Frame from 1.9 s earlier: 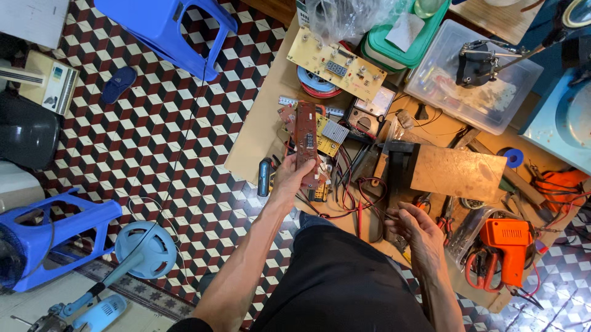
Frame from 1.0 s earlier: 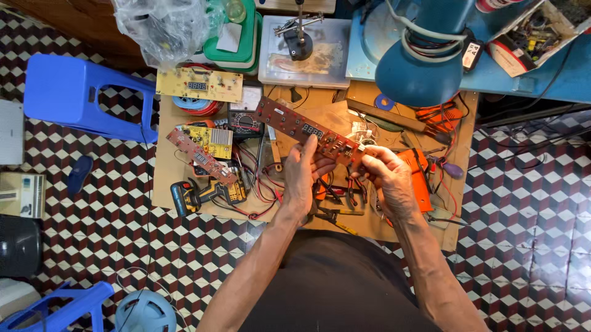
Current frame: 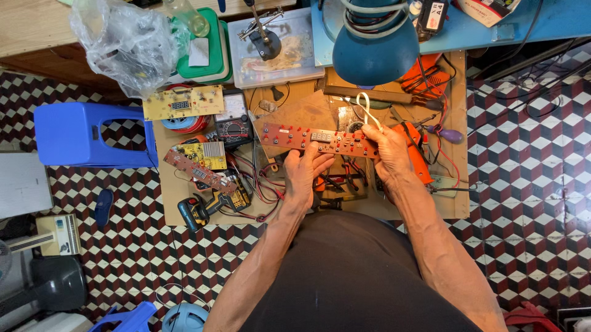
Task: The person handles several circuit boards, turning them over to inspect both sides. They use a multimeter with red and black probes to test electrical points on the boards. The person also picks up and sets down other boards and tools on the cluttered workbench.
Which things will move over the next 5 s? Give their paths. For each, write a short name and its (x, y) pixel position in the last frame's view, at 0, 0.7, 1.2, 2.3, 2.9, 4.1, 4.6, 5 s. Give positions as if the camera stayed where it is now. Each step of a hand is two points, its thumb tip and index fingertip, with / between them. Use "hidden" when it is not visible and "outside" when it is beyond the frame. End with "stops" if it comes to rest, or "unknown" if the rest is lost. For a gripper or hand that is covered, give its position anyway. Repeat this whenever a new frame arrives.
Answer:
long red-brown circuit board with digit display, green back and white cable: (322, 141) (326, 141) (331, 142) (344, 151) (364, 141) (357, 137) (346, 137) (335, 132)
left hand: (313, 143)/(317, 147) (314, 142)/(320, 147) (315, 144)/(324, 154) (290, 133)/(292, 128) (307, 113)/(315, 112) (301, 117)/(303, 112) (288, 128)/(284, 112) (280, 137)/(279, 123)
right hand: (367, 128)/(363, 127) (371, 131)/(369, 129) (373, 136)/(374, 135) (392, 147)/(389, 142) (401, 148)/(394, 141) (403, 136)/(399, 139) (398, 132)/(387, 130) (395, 130)/(386, 127)

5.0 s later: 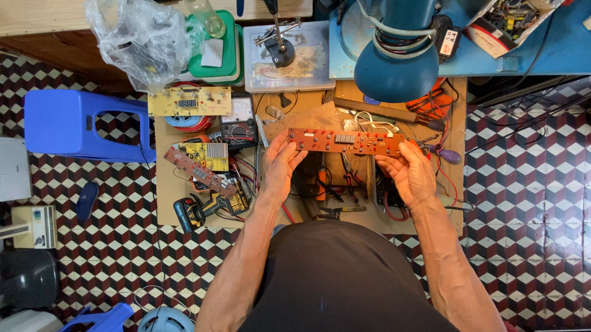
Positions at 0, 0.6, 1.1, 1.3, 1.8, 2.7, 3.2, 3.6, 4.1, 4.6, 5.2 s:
long red-brown circuit board with digit display, green back and white cable: (345, 142) (345, 142) (350, 138) (359, 135) (354, 137) (362, 131) (361, 132) (359, 132) (357, 132) (355, 132) (351, 134)
left hand: (291, 143)/(290, 129) (291, 144)/(290, 131) (294, 148)/(292, 135) (302, 150)/(301, 133) (354, 133)/(360, 136) (354, 138)/(363, 113) (355, 138)/(365, 112) (349, 138)/(358, 114) (345, 139)/(354, 114) (344, 138)/(355, 114) (339, 138)/(346, 115)
right hand: (405, 144)/(396, 140) (402, 144)/(395, 136) (408, 139)/(401, 131) (422, 132)/(415, 125) (407, 105)/(397, 102) (421, 94)/(408, 93) (420, 96)/(409, 92) (419, 99)/(407, 98) (420, 102)/(409, 102) (420, 105)/(409, 103) (414, 110)/(406, 112)

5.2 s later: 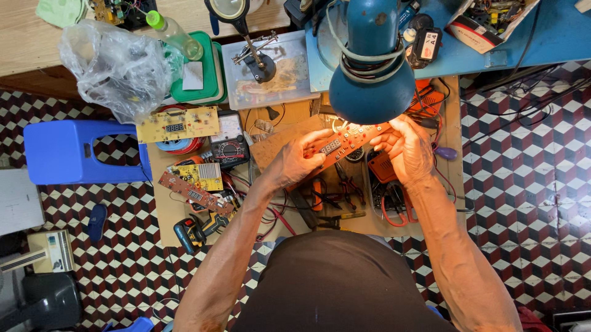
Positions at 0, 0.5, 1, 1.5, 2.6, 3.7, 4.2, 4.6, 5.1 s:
long red-brown circuit board with digit display, green back and white cable: (334, 149) (322, 151) (307, 156) (306, 155) (306, 155) (312, 152) (319, 156) stops
left hand: (322, 156)/(328, 130) (288, 176)/(275, 144) (268, 179)/(253, 154) (266, 177)/(252, 153) (266, 176)/(251, 151) (272, 174)/(263, 153) (271, 158)/(274, 160) (259, 151)/(269, 159) (260, 151)/(272, 159)
right hand: (397, 121)/(389, 123) (383, 138)/(374, 131) (369, 149)/(360, 141) (368, 150)/(362, 143) (369, 150)/(363, 144) (376, 145)/(368, 144) (376, 141)/(372, 155) (371, 141)/(377, 159) (377, 138)/(381, 157)

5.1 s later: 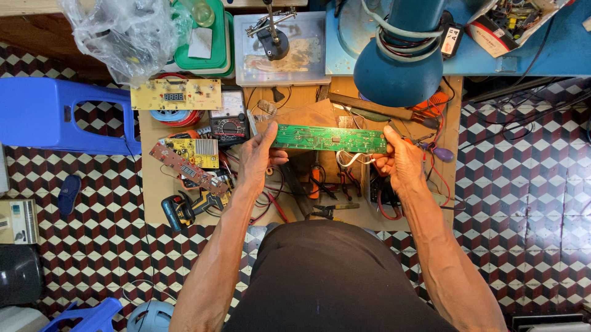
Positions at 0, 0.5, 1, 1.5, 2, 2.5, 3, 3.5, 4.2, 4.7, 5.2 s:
long red-brown circuit board with digit display, green back and white cable: (331, 139) (344, 133) (340, 132) (332, 134) (341, 133) (381, 147) (381, 140) (378, 138) (374, 138) stops
left hand: (271, 127)/(280, 137) (284, 127)/(294, 136) (277, 126)/(292, 134) (261, 125)/(291, 137) (284, 136)/(296, 136) (334, 122)/(337, 108) (346, 108)/(347, 101) (343, 108)/(344, 99) (337, 109)/(337, 104) (337, 111)/(337, 105) (327, 116)/(328, 100)
right hand: (389, 127)/(391, 147) (406, 123)/(402, 132) (404, 124)/(398, 129) (396, 128)/(394, 132) (403, 134)/(401, 136) (439, 176)/(432, 177) (427, 175)/(422, 179) (423, 173)/(419, 177) (424, 172)/(419, 176) (425, 171)/(419, 176) (425, 171)/(417, 167)

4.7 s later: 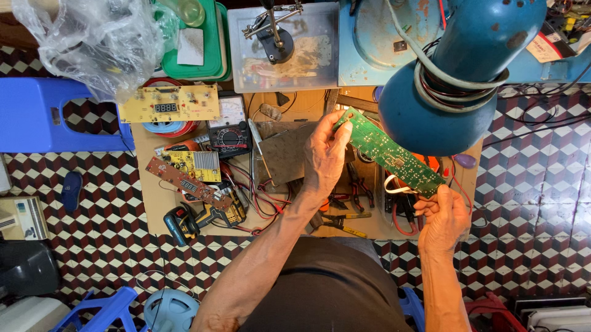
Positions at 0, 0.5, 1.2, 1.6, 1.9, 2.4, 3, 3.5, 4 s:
long red-brown circuit board with digit display, green back and white cable: (392, 153) (387, 157) (388, 155) (393, 157) (393, 158) (391, 161) (361, 153) (352, 152) (350, 151)
left hand: (348, 125)/(348, 115) (337, 137)/(338, 117) (329, 145)/(332, 115) (349, 147)/(344, 121) (350, 150)/(347, 126) (342, 155)/(340, 130) (301, 147)/(298, 129) (292, 148)/(288, 132) (288, 148)/(285, 132)
right hand: (445, 187)/(438, 190) (446, 187)/(436, 179) (440, 192)/(454, 176) (436, 191)/(453, 176) (433, 192)/(449, 177) (432, 191)/(448, 176) (418, 174)/(431, 157) (413, 169)/(425, 152) (412, 167)/(422, 151)

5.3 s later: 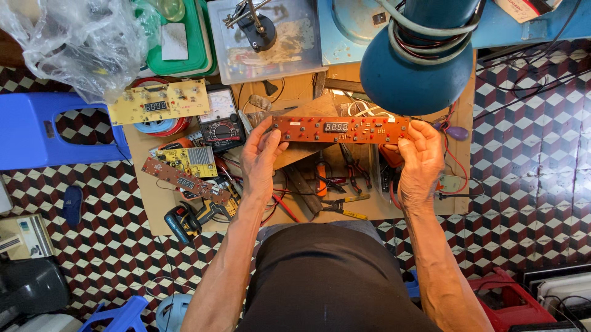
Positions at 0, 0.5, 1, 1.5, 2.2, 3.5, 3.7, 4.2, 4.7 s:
long red-brown circuit board with digit display, green back and white cable: (339, 130) (338, 129) (338, 129) (338, 129) (340, 129) (340, 130) (337, 130) (330, 132) (312, 131)
left hand: (276, 134)/(272, 119) (274, 133)/(270, 119) (275, 133)/(270, 118) (275, 133)/(271, 118) (279, 136)/(269, 123) (273, 134)/(270, 131) (264, 136)/(268, 132) (261, 140)/(261, 132) (252, 146)/(249, 133)
right hand: (403, 140)/(413, 122) (403, 138)/(414, 120) (403, 139)/(414, 121) (402, 140)/(413, 121) (403, 140)/(414, 122) (406, 140)/(416, 123) (405, 137)/(407, 120) (394, 136)/(396, 118) (370, 133)/(374, 111)

